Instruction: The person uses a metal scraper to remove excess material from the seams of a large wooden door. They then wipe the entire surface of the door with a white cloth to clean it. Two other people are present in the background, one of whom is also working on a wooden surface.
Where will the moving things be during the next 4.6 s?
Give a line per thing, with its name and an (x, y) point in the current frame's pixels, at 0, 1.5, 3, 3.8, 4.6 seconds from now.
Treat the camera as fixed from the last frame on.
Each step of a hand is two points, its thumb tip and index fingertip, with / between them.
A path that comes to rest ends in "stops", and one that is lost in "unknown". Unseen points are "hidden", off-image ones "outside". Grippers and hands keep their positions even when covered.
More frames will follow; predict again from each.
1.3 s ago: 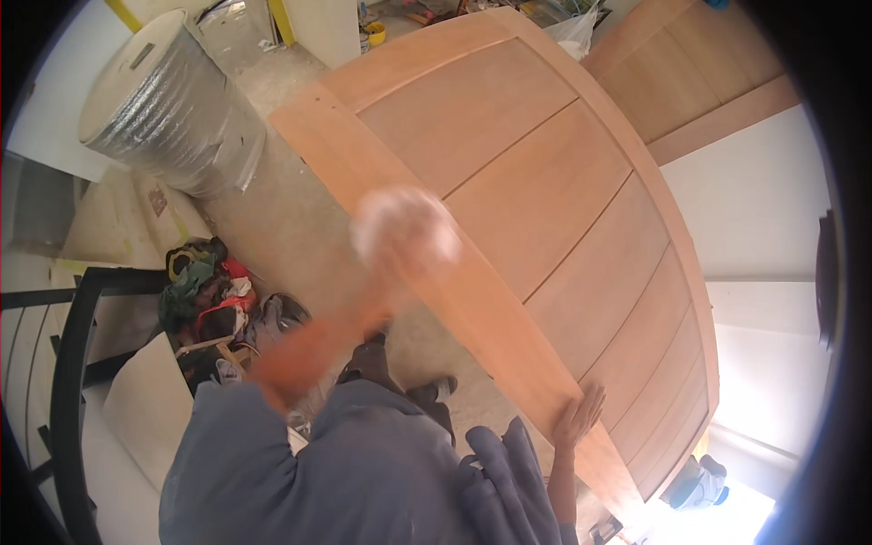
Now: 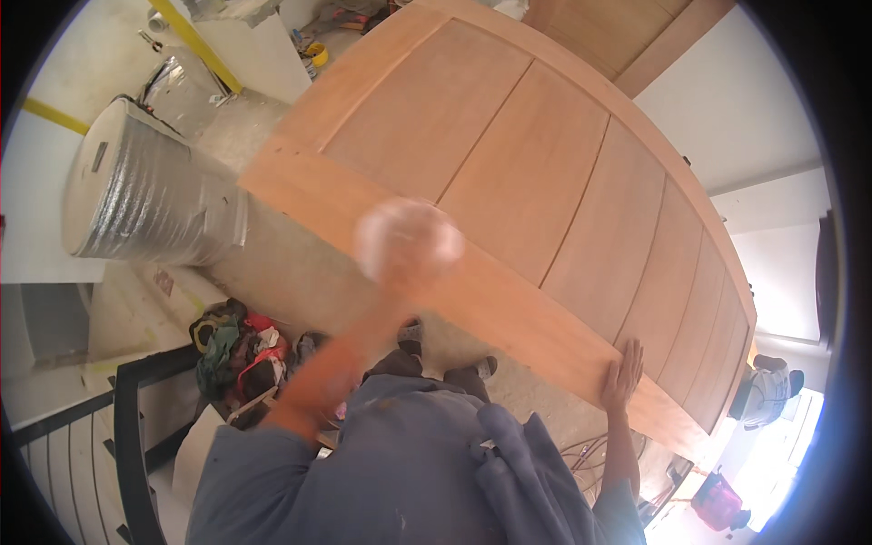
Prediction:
white cloth pad: (409, 241) (539, 324) (559, 480) (576, 433) (325, 172)
left hand: (435, 250)/(426, 218) (541, 347)/(560, 322) (581, 476)/(566, 478) (525, 452)/(555, 430) (306, 378)/(306, 377)
right hand: (615, 356)/(632, 336) (607, 392)/(629, 378) (553, 502)/(556, 470) (584, 448)/(582, 426) (343, 206)/(327, 154)

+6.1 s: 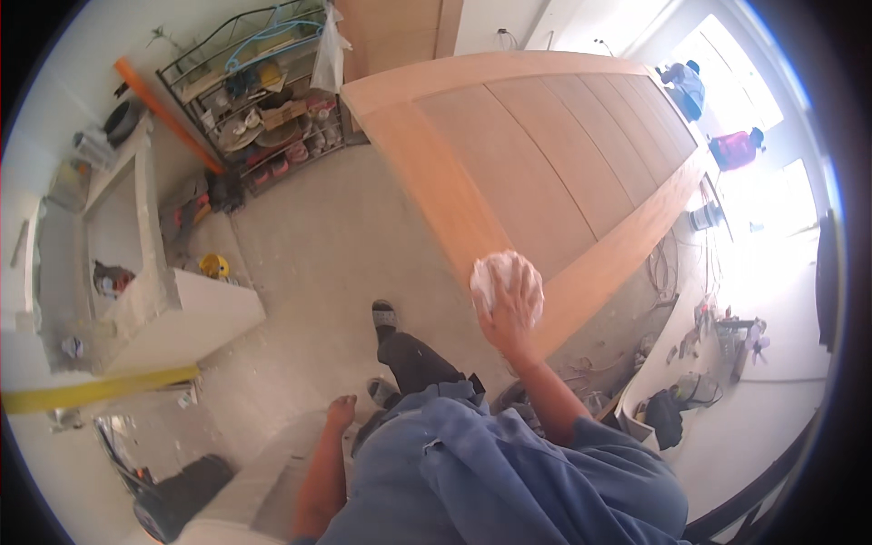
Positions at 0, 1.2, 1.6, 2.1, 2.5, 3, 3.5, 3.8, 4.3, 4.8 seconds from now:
white cloth pad: (507, 287) (402, 146) (414, 143) (502, 299) (391, 180) (412, 225) (528, 451) (516, 384) (506, 430) (463, 463)
left hand: (356, 396)/(350, 396) (274, 271)/(277, 277) (256, 207)/(257, 207) (305, 195)/(312, 190) (389, 136)/(400, 112) (410, 183)/(431, 163) (480, 342)/(509, 343) (437, 248)/(469, 228) (462, 302)/(506, 271) (480, 349)/(523, 319)
right hand: (479, 294)/(494, 264) (376, 159)/(386, 128) (389, 137)/(413, 124) (486, 277)/(510, 277) (382, 203)/(383, 176) (412, 249)/(413, 240) (524, 459)/(542, 420) (545, 413)/(552, 369) (513, 485)/(543, 431) (460, 498)/(485, 475)

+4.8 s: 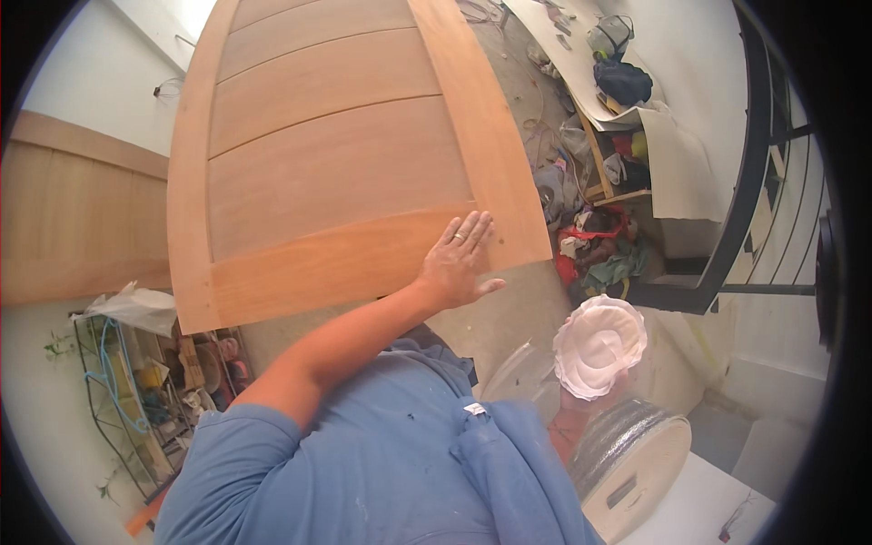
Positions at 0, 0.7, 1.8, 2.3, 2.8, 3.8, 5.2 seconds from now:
white cloth pad: (599, 347) (427, 255) (208, 312) (200, 160) (190, 274) (118, 122) (219, 70)
left hand: (504, 284)/(490, 223) (350, 278)/(318, 240) (216, 380)/(214, 375) (195, 332)/(196, 322) (144, 244)/(153, 234) (116, 161)/(150, 151) (230, 79)/(237, 54)
right hand: (629, 371)/(618, 328) (421, 283)/(418, 224) (211, 336)/(195, 305) (189, 173)/(192, 146) (179, 283)/(179, 252) (123, 104)/(131, 103) (263, 406)/(282, 403)

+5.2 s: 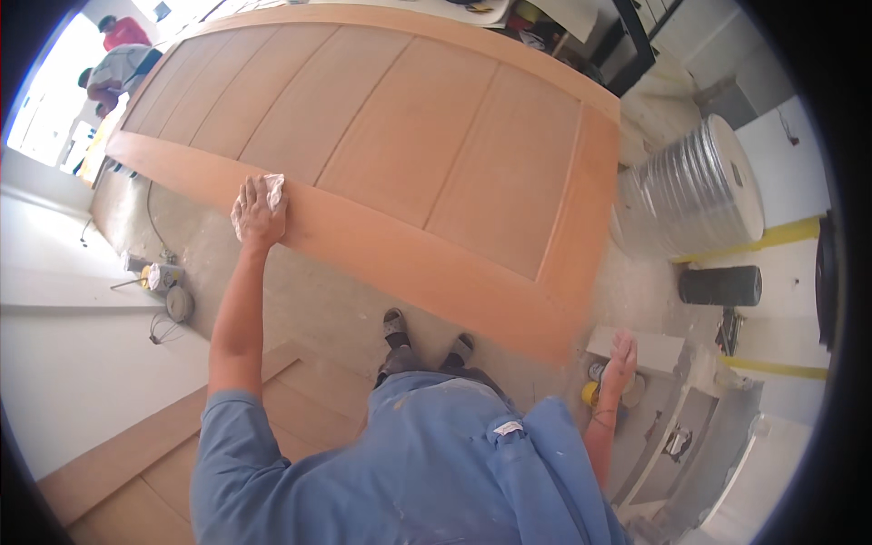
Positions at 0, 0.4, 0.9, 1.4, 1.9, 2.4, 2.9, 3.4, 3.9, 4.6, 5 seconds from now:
white cloth pad: (260, 204) (495, 306) (324, 230) (465, 272) (493, 293) (207, 184) (275, 198) (364, 237) (245, 184) (538, 329) (379, 242)
left hand: (287, 198)/(263, 176) (512, 322)/(514, 283) (361, 230)/(363, 205) (471, 282)/(474, 254) (509, 311)/(505, 269) (234, 182)/(219, 163) (291, 209)/(280, 179) (380, 266)/(383, 225) (264, 199)/(256, 168) (520, 364)/(557, 334) (376, 270)/(399, 242)
right hand: (625, 336)/(619, 329) (604, 340)/(598, 331) (616, 387)/(608, 381) (636, 331)/(638, 318) (532, 323)/(552, 292) (498, 304)/(530, 279) (463, 293)/(492, 263) (536, 301)/(571, 296) (568, 316)/(599, 316) (608, 336)/(598, 319) (597, 326)/(594, 310)

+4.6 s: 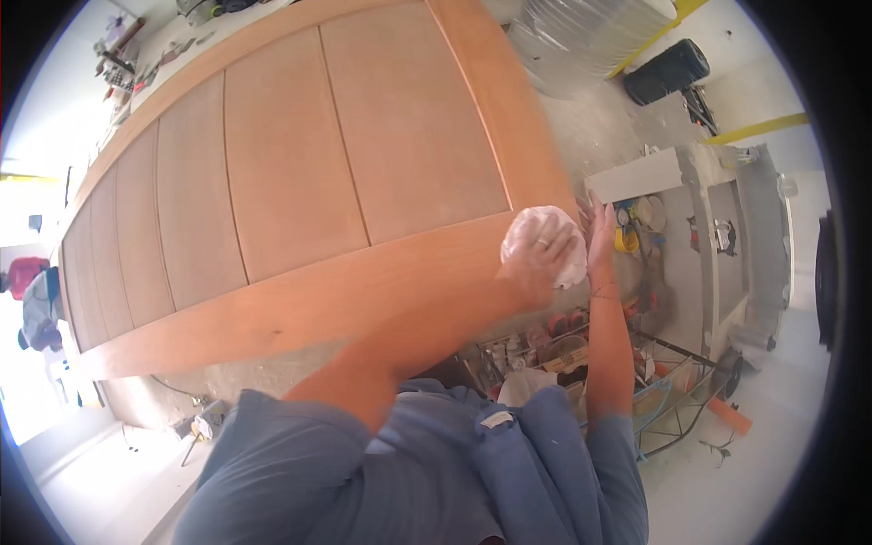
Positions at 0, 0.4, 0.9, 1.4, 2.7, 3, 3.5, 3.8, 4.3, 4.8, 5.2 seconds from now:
white cloth pad: (544, 247) (342, 280) (344, 280) (549, 235) (294, 312) (214, 328) (286, 306) (162, 327) (203, 324) (115, 357) (179, 340)
left hand: (548, 290)/(564, 240) (359, 305)/(359, 266) (353, 310)/(365, 275) (557, 274)/(580, 242) (317, 318)/(287, 293) (232, 319)/(202, 311) (317, 309)/(276, 277) (172, 317)/(152, 309) (215, 322)/(182, 305) (118, 346)/(110, 345) (189, 329)/(164, 344)
right hand: (611, 206)/(590, 193) (594, 203)/(582, 187) (588, 206)/(577, 191) (608, 204)/(574, 190) (421, 302)/(429, 249) (400, 297)/(372, 257) (352, 284)/(338, 242) (341, 296)/(327, 253) unknown

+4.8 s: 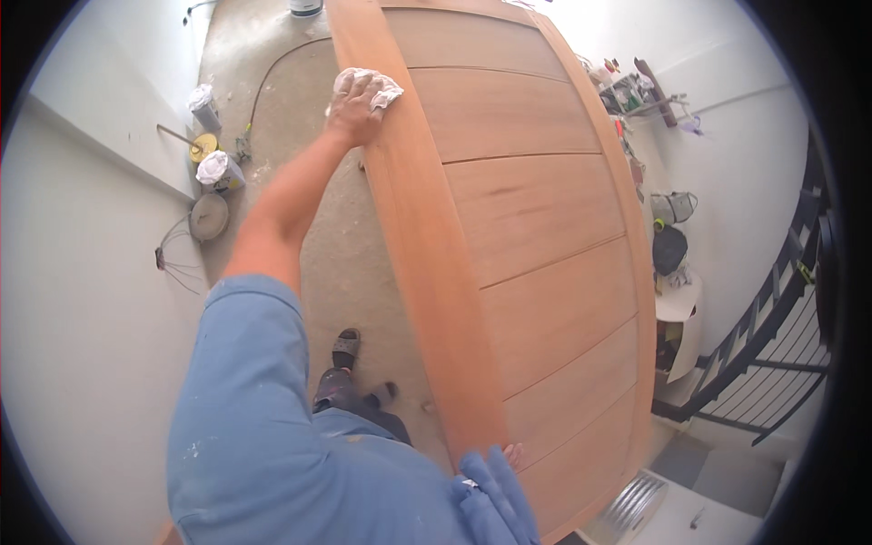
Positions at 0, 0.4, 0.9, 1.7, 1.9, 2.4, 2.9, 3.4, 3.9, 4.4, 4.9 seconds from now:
white cloth pad: (364, 94) (449, 369) (407, 206) (376, 79) (367, 27) (380, 68) (404, 100) (367, 28) (426, 238) (462, 305) (457, 289)
left hand: (384, 112)/(385, 89) (459, 382)/(445, 343) (435, 228)/(431, 188) (402, 94)/(403, 66) (386, 33)/(384, 15) (388, 85)/(398, 58) (408, 127)/(425, 98) (379, 48)/(389, 30) (416, 266)/(447, 240) (451, 327)/(480, 310) (446, 318)/(476, 310)

